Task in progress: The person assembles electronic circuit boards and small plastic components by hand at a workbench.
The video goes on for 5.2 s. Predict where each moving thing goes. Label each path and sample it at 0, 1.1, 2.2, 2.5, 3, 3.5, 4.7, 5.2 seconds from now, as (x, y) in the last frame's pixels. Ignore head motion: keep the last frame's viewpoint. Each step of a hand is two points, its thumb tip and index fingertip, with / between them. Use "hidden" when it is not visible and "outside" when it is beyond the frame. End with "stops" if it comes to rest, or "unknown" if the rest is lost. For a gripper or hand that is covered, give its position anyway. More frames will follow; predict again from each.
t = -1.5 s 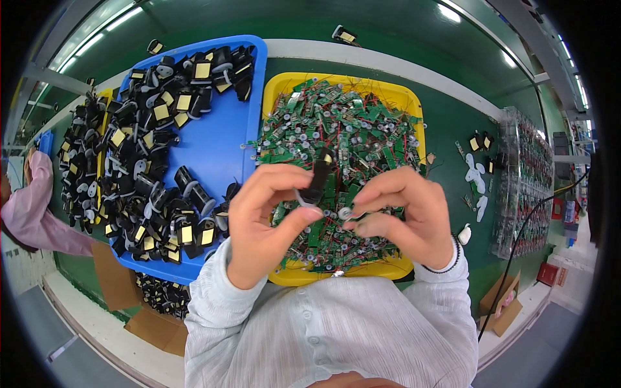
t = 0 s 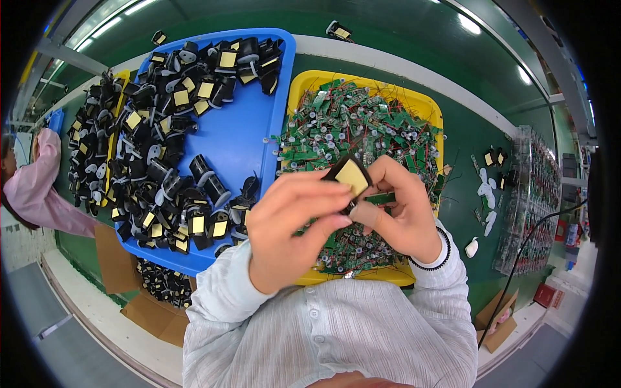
black plastic housing with grey cap: (349, 180) (339, 178) (335, 210) (335, 210) (339, 206) (344, 192) (431, 130) (408, 49)
green circuit board with wires: (376, 199) (341, 207) (357, 213) (354, 215) (353, 214) (346, 208) hidden hidden
left hand: (343, 217)/(345, 194) (335, 201)/(324, 180) (336, 212)/(338, 175) (340, 214)/(337, 179) (339, 208)/(343, 172) (344, 213)/(350, 156) (223, 159)/(202, 153) (219, 167)/(204, 162)
right hand: (350, 210)/(364, 195) (350, 212)/(344, 202) (367, 215)/(362, 200) (363, 219)/(362, 206) (357, 217)/(362, 215) (354, 217)/(361, 208) (452, 160)/(455, 146) (420, 59)/(421, 52)

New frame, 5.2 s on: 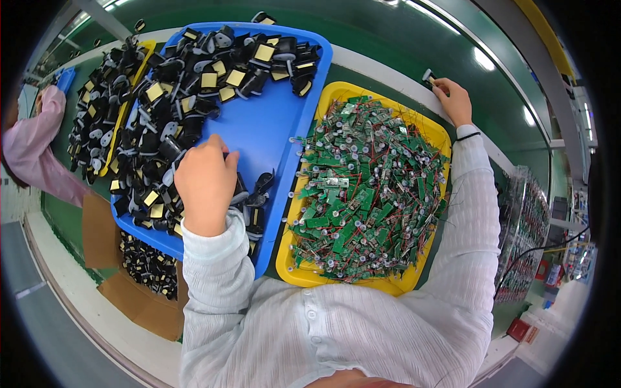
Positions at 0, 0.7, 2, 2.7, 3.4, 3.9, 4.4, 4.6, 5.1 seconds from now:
black plastic housing with grey cap: (428, 78) (324, 31) stops
black plastic housing with grey cap: (223, 155) (303, 169) (373, 191) (380, 201) (364, 188) (351, 199) (364, 209) stops
green circuit board with wires: hidden hidden (363, 216) (365, 219) (349, 213) (367, 218) (369, 210) (369, 209) (367, 222)
left hand: (234, 158)/(220, 149) (281, 144)/(294, 140) (359, 230)/(355, 201) (361, 231)/(362, 207) (338, 201)/(342, 186) (344, 210)/(345, 177) (350, 210)/(352, 181) (353, 214)/(350, 184) (359, 230)/(356, 185)
right hand: (437, 89)/(439, 82) (391, 144)/(396, 130) (363, 220)/(370, 216) (363, 225)/(362, 219) (358, 228)/(354, 211) (375, 229)/(373, 211) (379, 219)/(378, 205) (379, 219)/(378, 205) (372, 227)/(370, 223)

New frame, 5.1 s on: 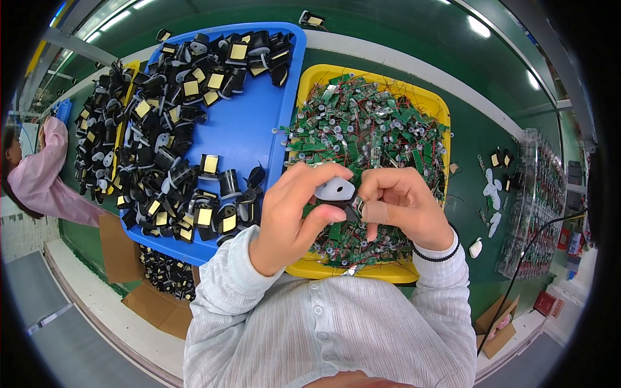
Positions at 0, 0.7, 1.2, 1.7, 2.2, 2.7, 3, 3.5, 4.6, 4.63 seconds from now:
black plastic housing with grey cap: (337, 195) (324, 203) (421, 31) (394, 39) stops
black plastic housing with grey cap: (210, 164) (210, 164) (210, 164) (248, 139) (282, 155) (328, 164) (346, 168) (350, 171) (342, 172) (341, 172)
green circuit board with wires: (357, 206) (361, 219) hidden hidden hidden hidden hidden hidden hidden hidden
green circuit board with wires: hidden hidden hidden hidden hidden (402, 173) (373, 191) (379, 198) (340, 198) (340, 198)
left hand: (349, 215)/(341, 168) (341, 220)/(340, 171) (206, 186)/(204, 163) (250, 144)/(241, 135) (275, 152)/(273, 154) (324, 185)/(321, 157) (349, 210)/(335, 176) (348, 211)/(342, 189) (325, 192)/(334, 169) (325, 194)/(334, 171)
right hand: (362, 211)/(362, 207) (378, 220)/(378, 212) (431, 41)/(435, 40) (407, 63)/(410, 57) (354, 127)/(364, 113) (405, 171)/(396, 158) (368, 198)/(373, 180) (359, 201)/(368, 194) (351, 206)/(350, 190) (350, 208)/(350, 192)

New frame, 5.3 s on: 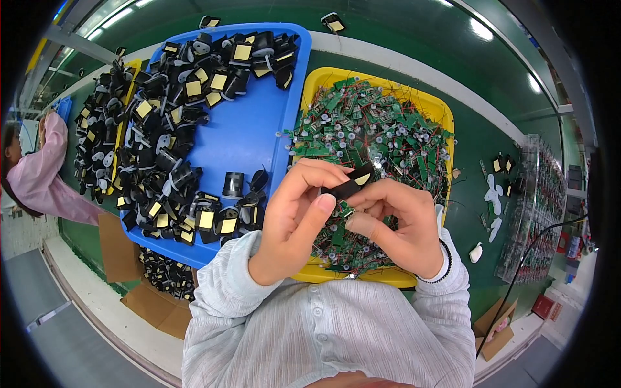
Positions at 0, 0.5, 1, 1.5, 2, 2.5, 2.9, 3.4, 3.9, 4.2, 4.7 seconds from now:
black plastic housing with grey cap: (350, 182) (328, 193) (340, 205) (343, 208) (346, 209) (351, 192) (338, 195) (392, 93) (410, 46) (381, 40) (381, 40)
black plastic housing with grey cap: (259, 180) (259, 180) (259, 180) (259, 180) (259, 180) (259, 180) (259, 180) (259, 180) (234, 140) (276, 145) (277, 178)
green circuit board with wires: (345, 210) (362, 205) (364, 207) (362, 212) (359, 217) (351, 208) (357, 211) hidden hidden hidden hidden
left hand: (333, 200)/(343, 179) (333, 201)/(336, 164) (344, 207)/(351, 172) (356, 220)/(356, 180) (352, 223)/(354, 179) (340, 204)/(356, 157) (347, 210)/(360, 165) (268, 184)/(254, 151) (243, 154)/(236, 140) (263, 156)/(262, 143) (303, 181)/(289, 149)
right hand: (354, 220)/(354, 202) (371, 218)/(370, 202) (373, 214)/(374, 198) (370, 225)/(376, 212) (361, 225)/(362, 219) (356, 218)/(367, 211) (368, 221)/(371, 212) (463, 123)/(464, 122) (426, 56)/(428, 50) (448, 100)/(443, 84) (397, 177)/(405, 165)

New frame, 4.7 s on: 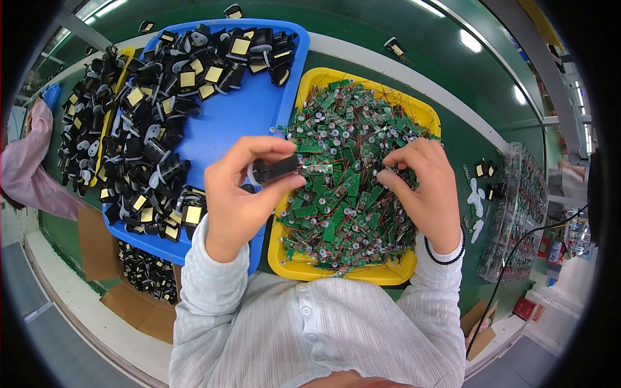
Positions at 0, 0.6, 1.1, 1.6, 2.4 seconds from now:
black plastic housing with grey cap: (274, 171) (289, 159) (292, 145) (310, 149) (322, 157)
left hand: (299, 175)/(287, 142) (274, 157)/(280, 156) (290, 158)/(287, 140) (308, 170)/(305, 146) (319, 176)/(314, 154)
right hand: (388, 176)/(396, 164) (375, 119)/(374, 115) (349, 149)/(361, 143) (399, 137)/(401, 135) (378, 159)/(377, 147)

